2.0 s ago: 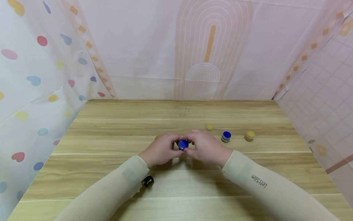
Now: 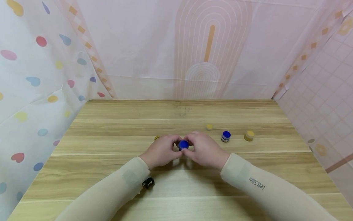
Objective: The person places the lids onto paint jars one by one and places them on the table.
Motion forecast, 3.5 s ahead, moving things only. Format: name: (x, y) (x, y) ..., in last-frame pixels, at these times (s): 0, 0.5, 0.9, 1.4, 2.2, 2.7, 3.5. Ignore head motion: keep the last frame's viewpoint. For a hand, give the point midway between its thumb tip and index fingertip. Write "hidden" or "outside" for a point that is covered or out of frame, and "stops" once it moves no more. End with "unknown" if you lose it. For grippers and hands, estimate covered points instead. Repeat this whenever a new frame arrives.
blue paint jar with blue lid: (184, 145) (184, 146) (183, 146) (184, 145) (185, 145) (192, 143) (210, 137)
left hand: (176, 149) (176, 150) (176, 150) (175, 150) (177, 149) (173, 143) (153, 133)
right hand: (174, 148) (174, 148) (174, 148) (174, 149) (176, 148) (183, 144) (201, 136)

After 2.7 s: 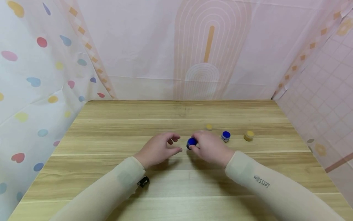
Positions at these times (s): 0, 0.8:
blue paint jar with blue lid: (191, 143) (209, 137)
left hand: (173, 143) (153, 133)
right hand: (183, 144) (201, 136)

